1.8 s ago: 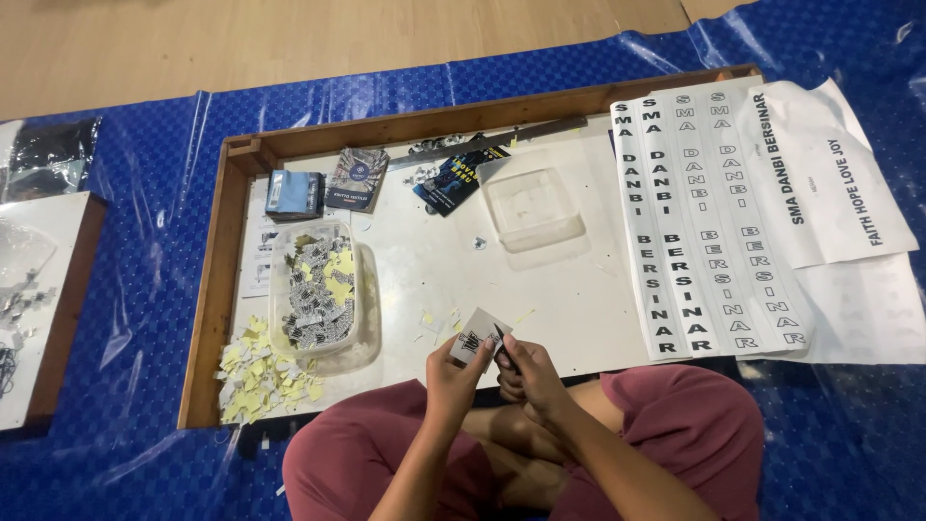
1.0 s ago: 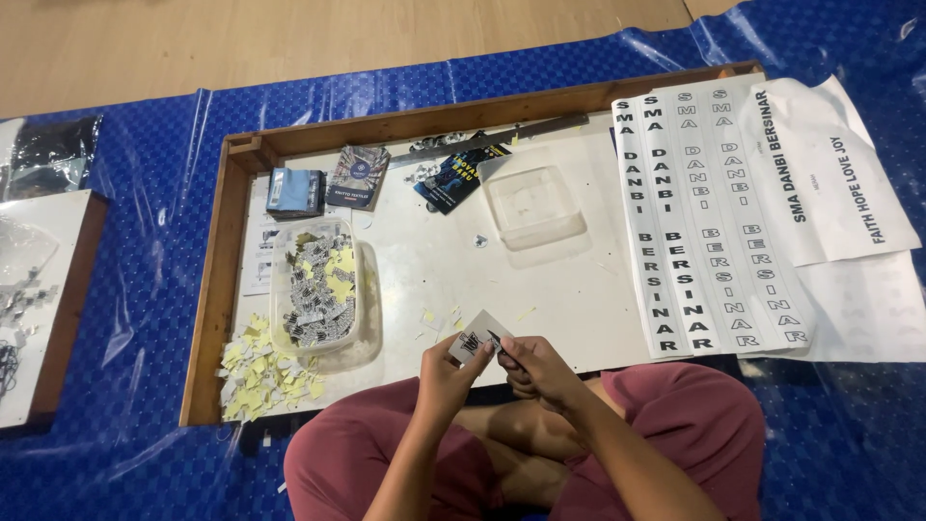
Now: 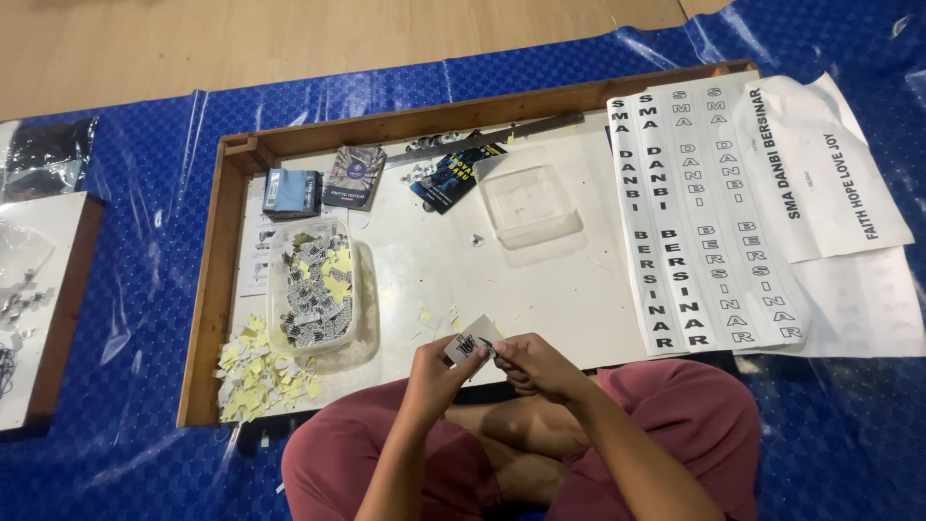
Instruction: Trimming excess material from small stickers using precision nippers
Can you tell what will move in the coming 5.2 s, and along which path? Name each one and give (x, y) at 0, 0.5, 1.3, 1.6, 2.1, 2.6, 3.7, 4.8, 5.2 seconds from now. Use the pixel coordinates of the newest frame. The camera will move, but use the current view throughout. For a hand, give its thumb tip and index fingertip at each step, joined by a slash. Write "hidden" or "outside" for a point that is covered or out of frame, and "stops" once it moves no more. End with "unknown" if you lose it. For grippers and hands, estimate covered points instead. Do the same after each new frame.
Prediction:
left hand: (484, 355)/(478, 355) (481, 355)/(476, 358) (485, 349)/(478, 349) (489, 346)/(483, 345) (482, 342)/(474, 343) (494, 337)/(489, 335) (489, 348)/(482, 354) stops

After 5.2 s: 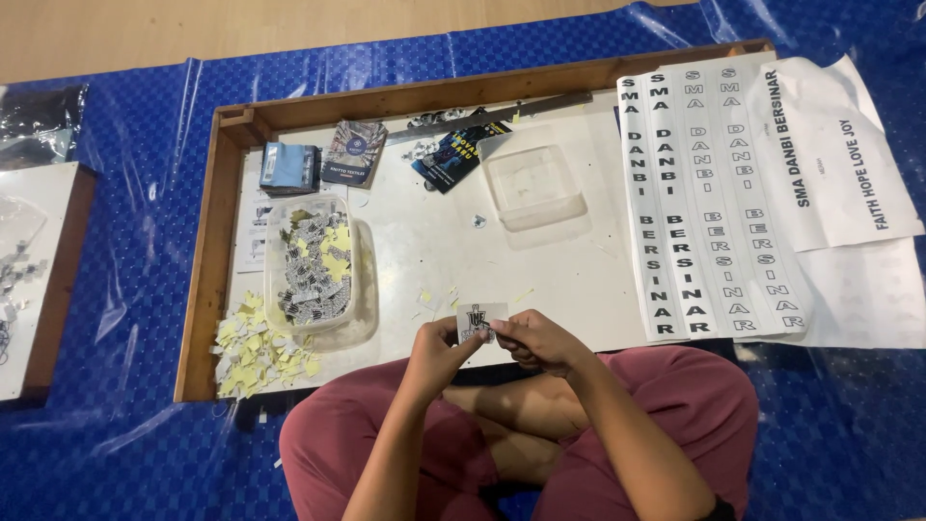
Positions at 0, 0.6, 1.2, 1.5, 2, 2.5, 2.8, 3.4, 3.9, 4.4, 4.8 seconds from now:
small sticker with black lettering: (479, 321) (479, 319) (484, 303) (485, 306) (484, 308) stops
left hand: (494, 332)/(485, 340) (488, 333)/(478, 347) (483, 322)/(480, 321) (486, 321)/(481, 321) (485, 327)/(480, 329) (485, 329)/(479, 333) (486, 329)/(480, 333) (481, 327)/(476, 336) (491, 319)/(476, 327) (479, 317)/(478, 316) (480, 317)/(480, 324)
right hand: (489, 318)/(514, 346) (490, 315)/(512, 345) (498, 302)/(506, 338) (498, 305)/(504, 340) (495, 306)/(512, 340) (491, 313)/(516, 341) (490, 309)/(511, 340) (492, 308)/(505, 341) (495, 310)/(491, 336) stops

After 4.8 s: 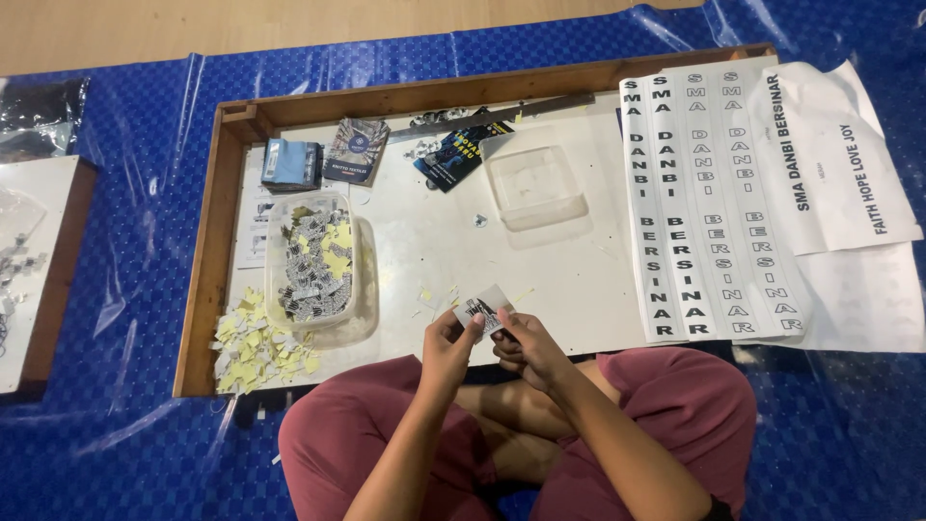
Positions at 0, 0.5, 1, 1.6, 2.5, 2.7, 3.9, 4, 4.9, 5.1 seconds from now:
right hand: (499, 308)/(498, 336) (498, 310)/(495, 337) (499, 312)/(498, 339) (501, 309)/(501, 332) (501, 312)/(499, 336) (498, 313)/(499, 338) (483, 323)/(481, 322) (491, 319)/(489, 323) (502, 306)/(503, 339) (501, 305)/(503, 338)

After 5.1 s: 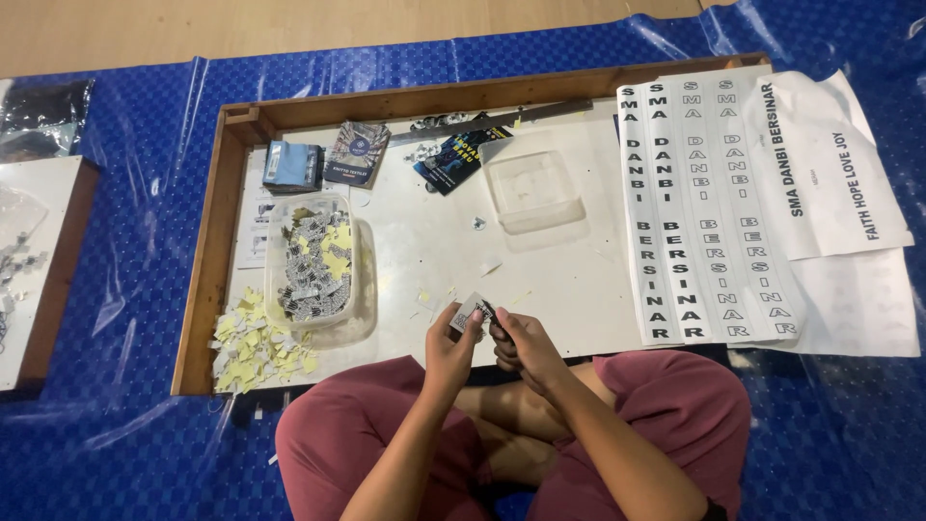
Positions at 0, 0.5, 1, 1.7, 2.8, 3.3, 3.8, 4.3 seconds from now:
small sticker with black lettering: (470, 313) (469, 314) (469, 314) (470, 315) (471, 326) (493, 333) stops

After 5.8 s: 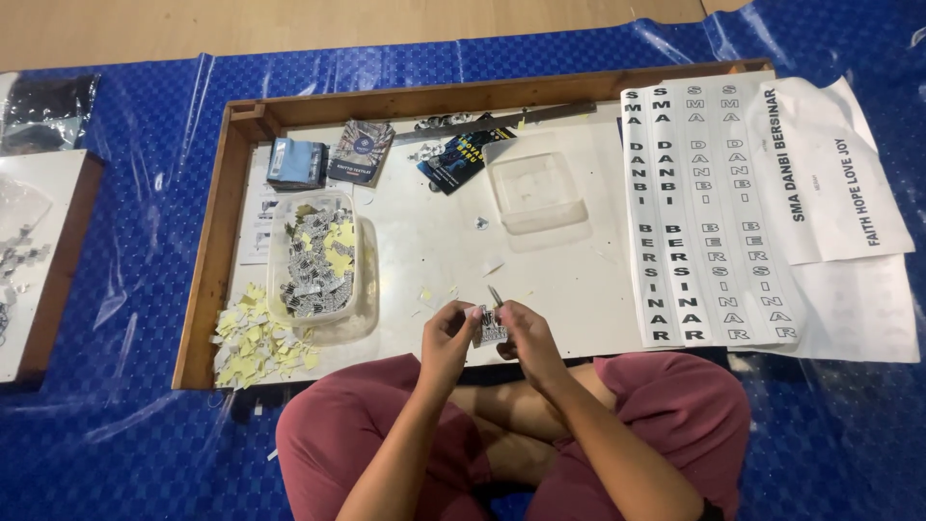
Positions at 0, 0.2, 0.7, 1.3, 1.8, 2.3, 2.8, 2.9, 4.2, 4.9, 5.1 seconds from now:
small black precision nippers: (499, 304) (495, 315) (495, 316) (501, 316) (502, 322) (500, 316) (492, 312) (489, 311) (484, 315) (499, 312) (501, 308)
left hand: (480, 310)/(481, 313) (478, 311)/(478, 316) (483, 314)/(482, 320) (487, 314)/(487, 322) (487, 318)/(489, 325) (489, 316)/(489, 328) (488, 313)/(486, 328) (487, 312)/(485, 328) (487, 320)/(483, 326) (481, 326)/(478, 329) (485, 329)/(480, 330)
right hand: (502, 303)/(494, 319) (502, 307)/(495, 326) (502, 308)/(495, 328) (504, 301)/(504, 331) (502, 308)/(509, 336) (503, 303)/(498, 330) (506, 302)/(489, 332) (507, 300)/(487, 328) (497, 318)/(484, 330) (510, 308)/(496, 323) (495, 316)/(495, 327)

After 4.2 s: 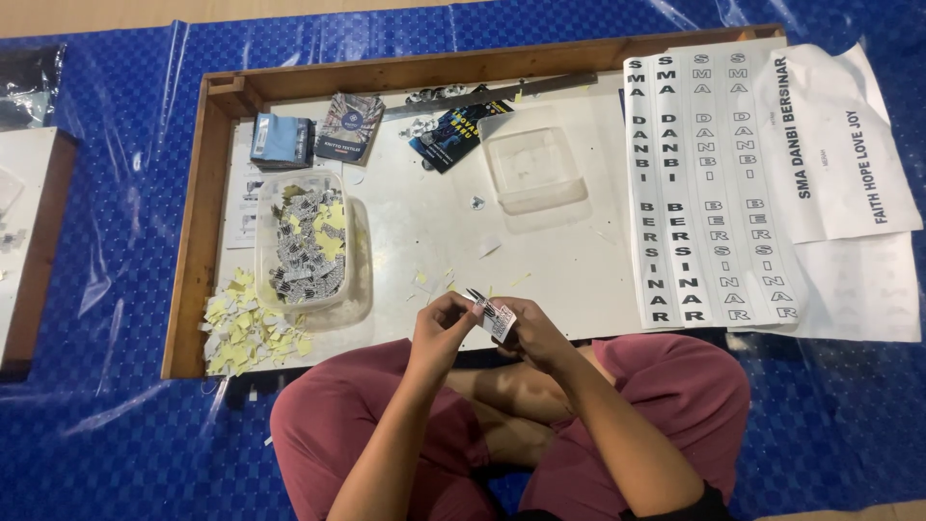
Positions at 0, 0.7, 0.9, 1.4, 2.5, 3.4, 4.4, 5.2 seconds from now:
small sticker with black lettering: (495, 318) (492, 323) (493, 325) (484, 316) (490, 319) (480, 322) (468, 301) (465, 301)
small black precision nippers: (480, 301) (496, 298) (498, 294) (493, 302) (490, 300) (498, 300) (511, 290) (490, 306)
right hand: (494, 304)/(481, 316) (507, 294)/(493, 309) (491, 304)/(492, 314) (498, 293)/(501, 321) (497, 293)/(496, 322) (491, 307)/(490, 314) (499, 295)/(497, 310) (497, 297)/(491, 327)

